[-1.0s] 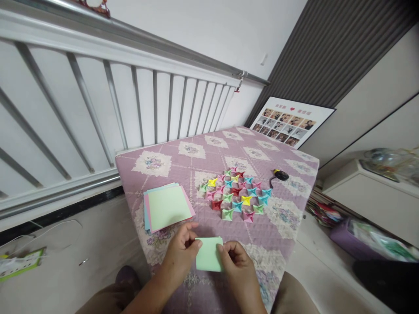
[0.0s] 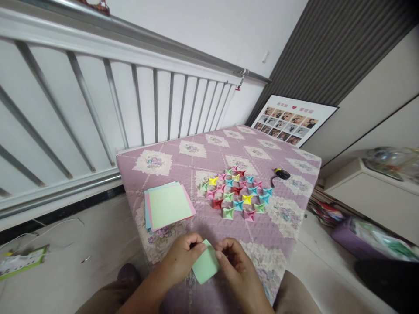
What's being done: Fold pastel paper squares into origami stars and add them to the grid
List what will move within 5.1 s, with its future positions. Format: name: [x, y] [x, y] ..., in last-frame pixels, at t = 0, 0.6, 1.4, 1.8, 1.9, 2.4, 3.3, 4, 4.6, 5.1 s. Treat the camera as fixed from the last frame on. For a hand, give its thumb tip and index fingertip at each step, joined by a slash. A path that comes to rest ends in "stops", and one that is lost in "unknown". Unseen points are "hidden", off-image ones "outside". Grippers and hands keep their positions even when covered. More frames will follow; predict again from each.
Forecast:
light green folded paper: [205, 263] [205, 256] [208, 253] [207, 252] [206, 252] [206, 251] [202, 245] [202, 244] [210, 233] [209, 233]
left hand: [205, 245]/[201, 254] [203, 242]/[200, 251] [203, 238]/[198, 248] [201, 236]/[197, 247] [201, 237]/[197, 247] [200, 235]/[197, 246] [195, 230]/[193, 241] [195, 229]/[193, 240] [212, 246]/[211, 245] [207, 244]/[214, 239]
right hand: [216, 252]/[217, 254] [216, 258]/[219, 261] [216, 249]/[219, 247] [216, 246]/[214, 249] [216, 246]/[214, 250] [219, 242]/[217, 252] [206, 250]/[211, 265] [203, 255]/[207, 269] [217, 234]/[215, 242] [209, 242]/[210, 252]

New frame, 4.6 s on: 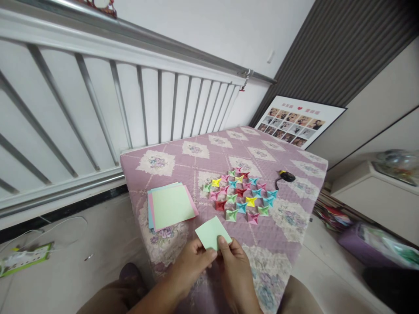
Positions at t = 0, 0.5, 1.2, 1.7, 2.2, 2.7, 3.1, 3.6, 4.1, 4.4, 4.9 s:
light green folded paper: [213, 235] [212, 235] [214, 233] [211, 231] [216, 240] [229, 265] [226, 257] [227, 247] [221, 267] stops
left hand: [215, 248]/[214, 247] [210, 246]/[217, 241] [206, 246]/[209, 250] [209, 247]/[212, 243] [215, 254]/[218, 246] [223, 275]/[221, 281] [227, 271]/[223, 269] [218, 250]/[210, 242] [221, 269]/[197, 247] [213, 276]/[195, 249] [210, 278]/[193, 250]
right hand: [220, 236]/[218, 244] [213, 243]/[213, 254] [222, 242]/[224, 257] [218, 243]/[218, 256] [221, 252]/[219, 260] [251, 271]/[239, 269] [240, 251]/[233, 255] [232, 247]/[232, 250] [233, 257]/[224, 241] [233, 255]/[225, 246] [224, 291]/[223, 287]

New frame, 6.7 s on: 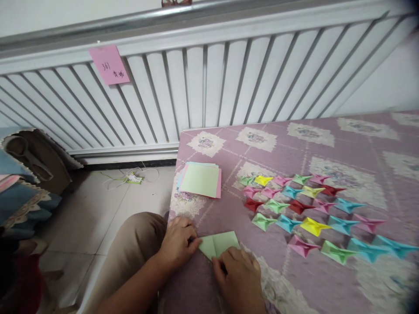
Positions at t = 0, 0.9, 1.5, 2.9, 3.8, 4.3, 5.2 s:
right hand: [218, 257]/[220, 268] [218, 256]/[221, 268] [224, 274]/[217, 269] [222, 278]/[214, 268] [223, 278]/[215, 268] [215, 271]/[213, 271] [205, 268]/[204, 252]

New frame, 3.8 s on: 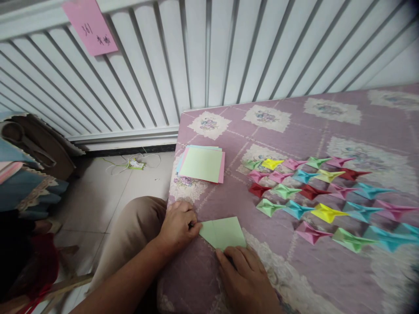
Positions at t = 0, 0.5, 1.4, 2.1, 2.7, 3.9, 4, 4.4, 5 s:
light green folded paper: [223, 234] [222, 234] [220, 231] [219, 231] [217, 231] [223, 235] [224, 236] [227, 237] [224, 251]
left hand: [198, 223]/[194, 225] [199, 223]/[195, 225] [200, 224]/[194, 224] [198, 241]/[205, 235] [190, 246]/[198, 230] [207, 243]/[212, 235] [208, 242]/[212, 236] [210, 241]/[209, 236] [212, 257]/[224, 240]
right hand: [224, 263]/[215, 253] [216, 256]/[214, 255] [206, 252]/[204, 238] [204, 254]/[204, 237] [213, 254]/[210, 244] [232, 251]/[231, 241] [232, 251]/[230, 241] [223, 254]/[222, 247] [235, 244]/[237, 242]

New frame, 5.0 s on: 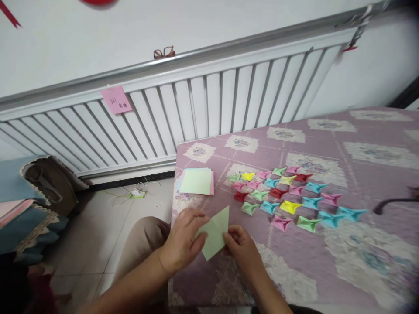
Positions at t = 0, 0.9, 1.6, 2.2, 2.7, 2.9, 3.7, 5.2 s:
left hand: [205, 233]/[210, 219] [210, 252]/[216, 247] [202, 250]/[210, 243] [205, 242]/[208, 245] [207, 232]/[208, 231] [208, 229]/[206, 230] stops
right hand: [223, 231]/[225, 233] [226, 242]/[226, 246] [223, 244]/[217, 236] [222, 250]/[219, 249] [223, 247]/[220, 251] [225, 247]/[222, 251] [232, 253]/[218, 243] [234, 248]/[224, 239]

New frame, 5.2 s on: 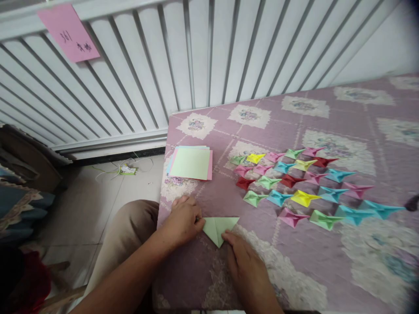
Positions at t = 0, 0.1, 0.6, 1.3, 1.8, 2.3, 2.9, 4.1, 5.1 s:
left hand: [203, 220]/[199, 223] [202, 219]/[199, 223] [202, 219]/[198, 223] [200, 219]/[194, 217] [207, 243]/[213, 234] [197, 260]/[210, 233] [201, 260]/[202, 224] [202, 259]/[211, 232] [191, 249]/[192, 216]
right hand: [233, 248]/[222, 235] [235, 249]/[222, 237] [224, 254]/[210, 240] [215, 252]/[208, 240] [217, 249]/[208, 237] [217, 250]/[209, 238] [224, 261]/[213, 246] [222, 246]/[228, 221] [215, 255]/[217, 232]

